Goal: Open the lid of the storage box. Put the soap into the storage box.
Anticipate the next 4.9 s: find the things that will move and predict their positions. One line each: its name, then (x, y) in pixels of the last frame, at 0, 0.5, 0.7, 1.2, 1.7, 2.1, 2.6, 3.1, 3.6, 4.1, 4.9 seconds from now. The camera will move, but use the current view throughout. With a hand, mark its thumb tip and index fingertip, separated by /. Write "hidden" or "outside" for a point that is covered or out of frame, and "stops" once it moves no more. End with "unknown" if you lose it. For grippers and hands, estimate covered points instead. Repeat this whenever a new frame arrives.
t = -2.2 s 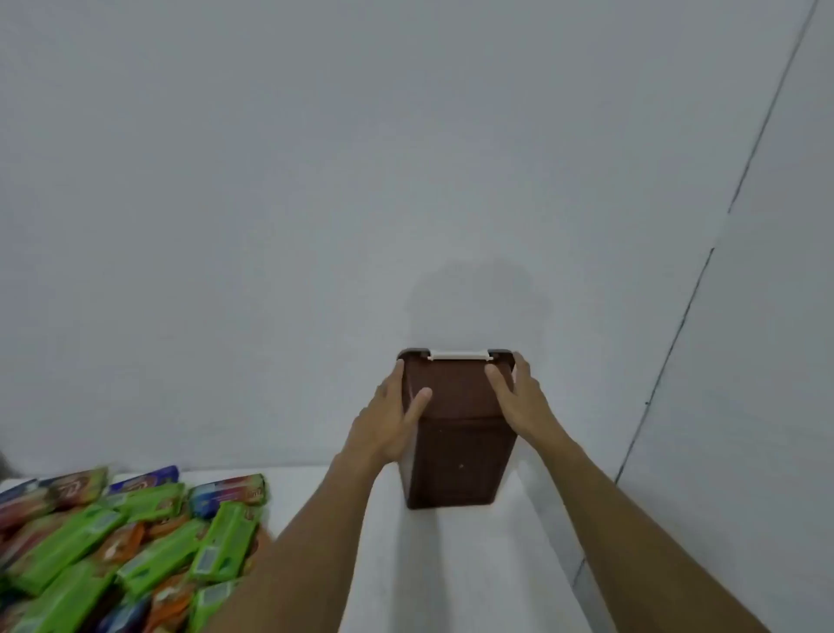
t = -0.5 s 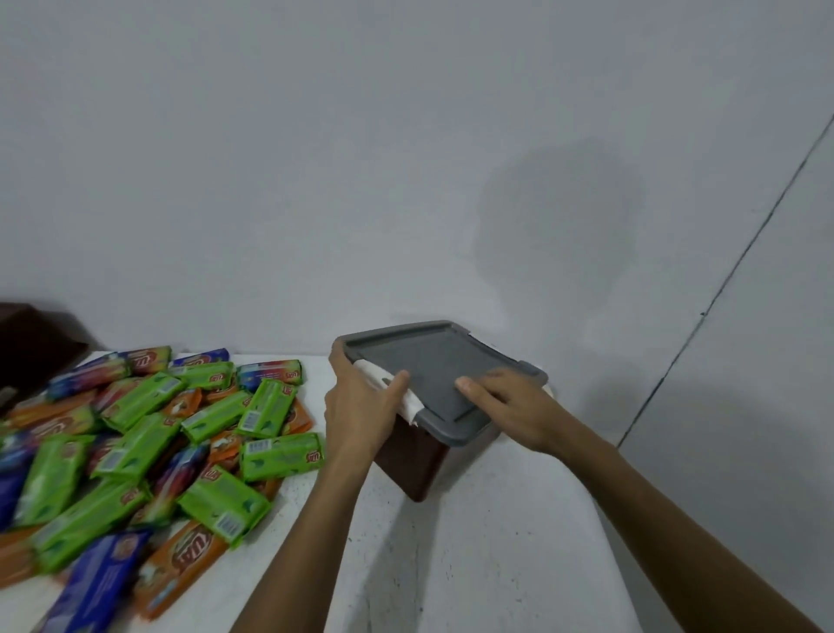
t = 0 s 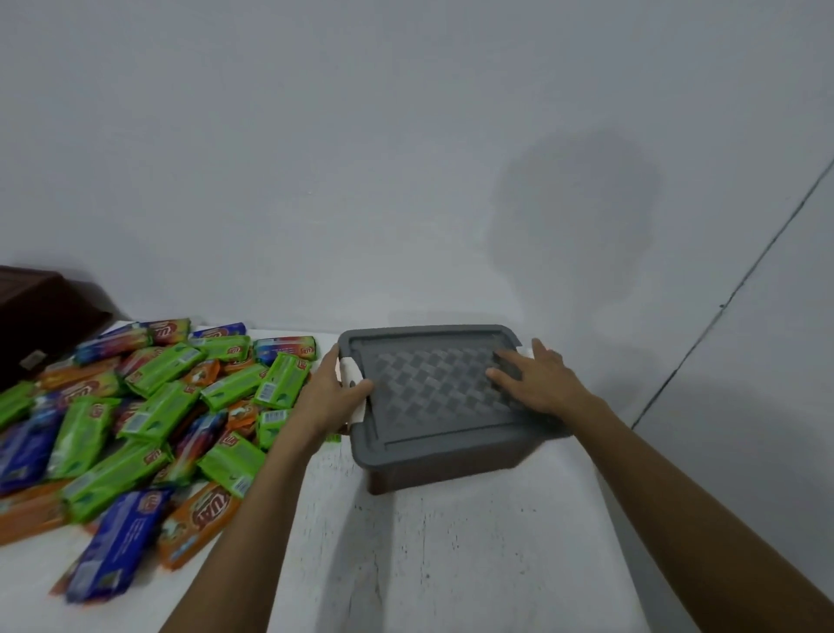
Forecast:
brown storage box: (450, 457) (450, 512) (452, 444) stops
gray box lid: (443, 389) (452, 435) (456, 437) (452, 438) (453, 438) (456, 414) (472, 363) (465, 290) (462, 294) (460, 303) (463, 303)
left hand: (372, 380)/(351, 343) (365, 407)/(342, 383) (362, 404)/(341, 401) (330, 408)/(342, 432) (356, 400)/(351, 416) (338, 361)/(338, 397) (303, 321)/(348, 342) (376, 302)/(373, 264) (410, 301)/(398, 269) (408, 330)/(404, 286) (311, 366)/(312, 353)
right hand: (488, 370)/(498, 347) (535, 421)/(535, 396) (546, 422)/(537, 397) (571, 432)/(567, 406) (558, 428)/(558, 436) (582, 395)/(578, 433) (637, 325)/(591, 336) (556, 297)/(555, 258) (530, 304)/(528, 269) (518, 324)/(523, 286) (427, 330)/(431, 312)

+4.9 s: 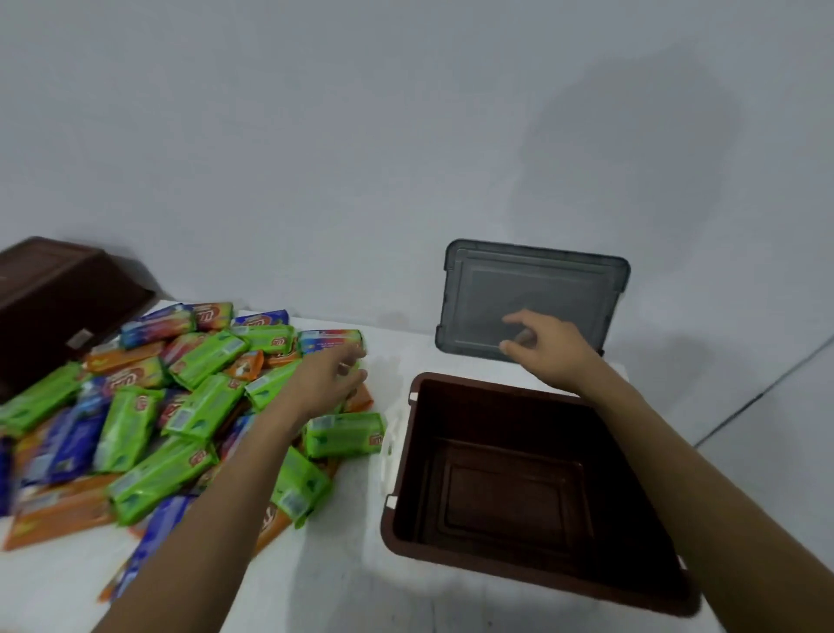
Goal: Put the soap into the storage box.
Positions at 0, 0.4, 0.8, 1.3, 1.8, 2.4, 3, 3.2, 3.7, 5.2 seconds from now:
green soap packet: (329, 380) (329, 380) (329, 380) (340, 393) (336, 355) (333, 370) (349, 368) (359, 367) (454, 389) (459, 454)
orange soap packet: (289, 414) (289, 414) (289, 414) (289, 414) (289, 414) (289, 414) (277, 373) (284, 367) (354, 316) (444, 354)
left hand: (364, 371)/(364, 354) (282, 389)/(280, 371) (274, 399)/(275, 380) (277, 395)/(275, 377) (288, 423)/(311, 387) (297, 417)/(316, 384) (296, 362)/(308, 351) (300, 366)/(314, 350) (334, 304)/(337, 283) (412, 351)/(418, 328)
right hand: (500, 343)/(502, 319) (353, 350)/(360, 326) (303, 378)/(309, 362) (330, 378)/(332, 358) (343, 337)/(340, 338) (344, 357)/(340, 355) (368, 353)/(357, 351) (374, 360)/(372, 351) (480, 380)/(472, 366) (524, 382)/(510, 371)

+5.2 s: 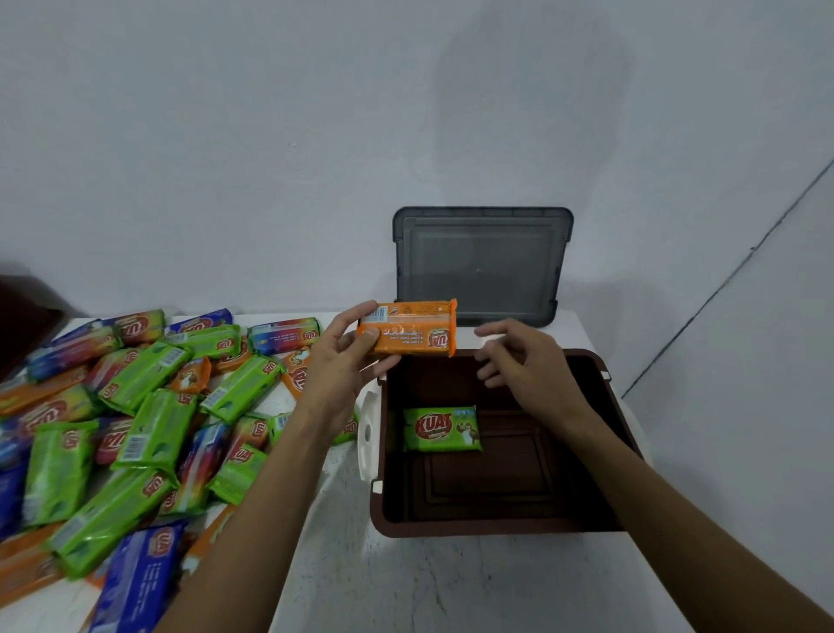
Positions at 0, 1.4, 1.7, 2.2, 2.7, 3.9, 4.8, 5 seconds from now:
orange soap packet: (408, 328) (452, 449) (440, 467) stops
orange soap packet: (297, 372) (297, 372) (297, 372) (297, 372) (297, 372) (297, 376) (295, 314) (334, 319)
green soap packet: (242, 388) (242, 388) (242, 388) (242, 388) (242, 388) (247, 379) (206, 329) (236, 319)
left hand: (374, 330)/(376, 305) (390, 362)/(399, 348) (388, 362)/(399, 348) (388, 361)/(399, 346) (302, 390)/(307, 378) (259, 395)/(240, 376) (232, 339)/(197, 301) (257, 334)/(226, 297)
right hand: (491, 342)/(476, 333) (458, 439)/(453, 429) (456, 477)/(441, 447) (468, 453)/(459, 427) (374, 348)/(366, 338) (291, 393)/(300, 369) (286, 308)/(308, 296) (337, 308)/(354, 307)

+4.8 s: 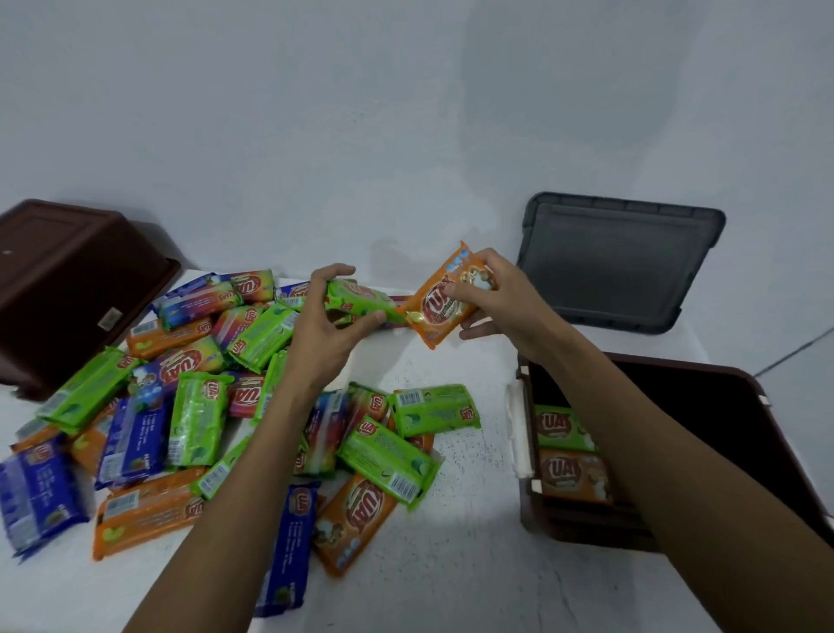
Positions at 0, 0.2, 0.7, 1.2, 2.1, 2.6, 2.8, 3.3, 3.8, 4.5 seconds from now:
orange soap packet: (447, 296) (495, 307) (631, 406) (581, 465) (573, 473) stops
green soap packet: (364, 301) (396, 295) (528, 333) (546, 350) (553, 352) (598, 381) (602, 399) (568, 422) (571, 424) (556, 430)
left hand: (384, 314)/(355, 272) (414, 313)/(384, 271) (542, 353)/(513, 304) (558, 369)/(532, 321) (568, 376)/(540, 321) (601, 398)/(572, 339) (558, 366)/(546, 347) (535, 374)/(534, 357) (534, 375)/(537, 356) (360, 397)/(360, 382)
right hand: (444, 289)/(459, 278) (505, 297)/(514, 296) (650, 403)/(645, 379) (601, 468)/(589, 448) (619, 395)/(618, 387) (632, 388)/(617, 361) (633, 405)/(622, 379) (594, 426)/(581, 399) (600, 418)/(586, 393) (436, 376)/(422, 349)

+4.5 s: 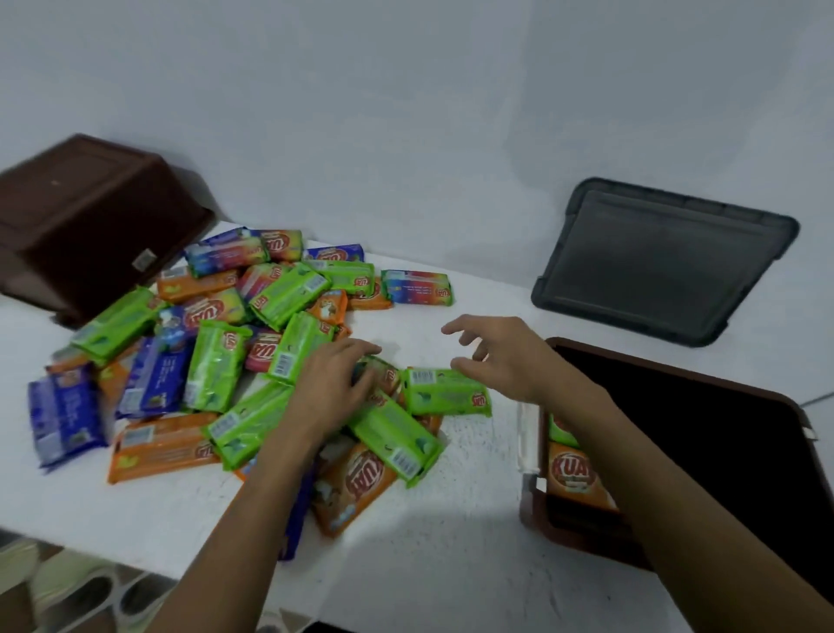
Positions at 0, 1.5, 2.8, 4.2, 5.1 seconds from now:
green soap packet: (446, 392) (509, 342) (610, 418) (601, 433) (601, 433)
orange soap packet: (427, 423) (433, 397) (539, 320) (641, 424) (598, 476)
left hand: (373, 368)/(375, 354) (457, 407)/(416, 364) (498, 302)/(479, 273) (570, 357)/(562, 351) (545, 380)/(551, 365)
right hand: (452, 358)/(442, 328) (517, 342)/(528, 312) (625, 420)/(614, 401) (671, 425)/(656, 393) (616, 482)/(607, 445)

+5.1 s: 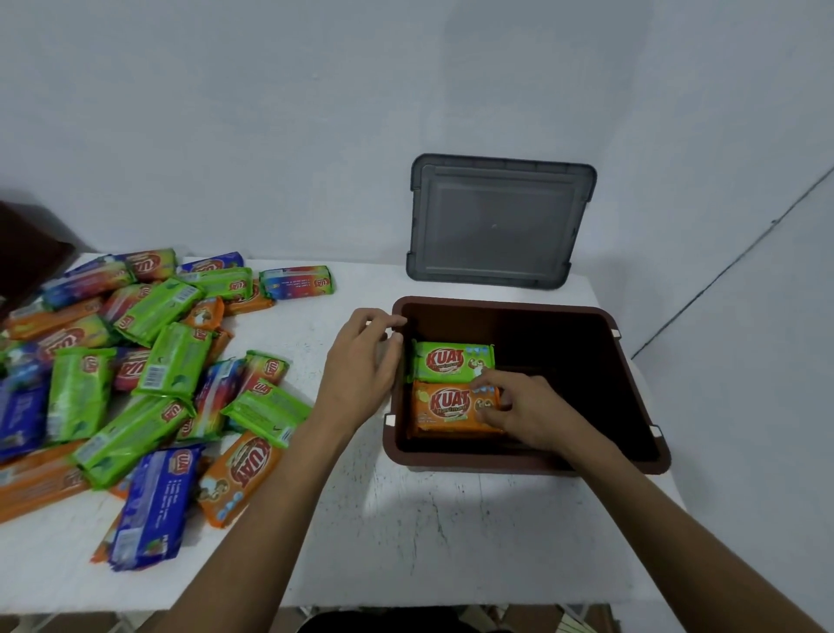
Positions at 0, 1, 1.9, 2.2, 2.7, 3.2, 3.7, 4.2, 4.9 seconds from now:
green soap packet: (268, 412) (268, 412) (266, 376) (271, 383) (337, 377) (486, 347) (489, 348) (458, 358) (464, 375)
orange soap packet: (238, 476) (238, 476) (244, 469) (257, 459) (253, 408) (339, 316) (398, 315) (402, 314) (439, 332)
left hand: (393, 333)/(401, 320) (223, 387)/(234, 373) (272, 439)/(246, 406) (280, 458)/(254, 406) (277, 405)/(260, 397) (322, 313)/(321, 309) (379, 315)/(374, 314) (380, 311)/(378, 310) (422, 316)/(413, 303)
right hand: (475, 409)/(468, 381) (264, 386)/(265, 355) (266, 390)/(273, 321) (280, 374)/(277, 335) (342, 383)/(353, 308) (485, 345)/(488, 320) (497, 344)/(496, 322) (472, 362)/(468, 339) (463, 337)/(461, 297)

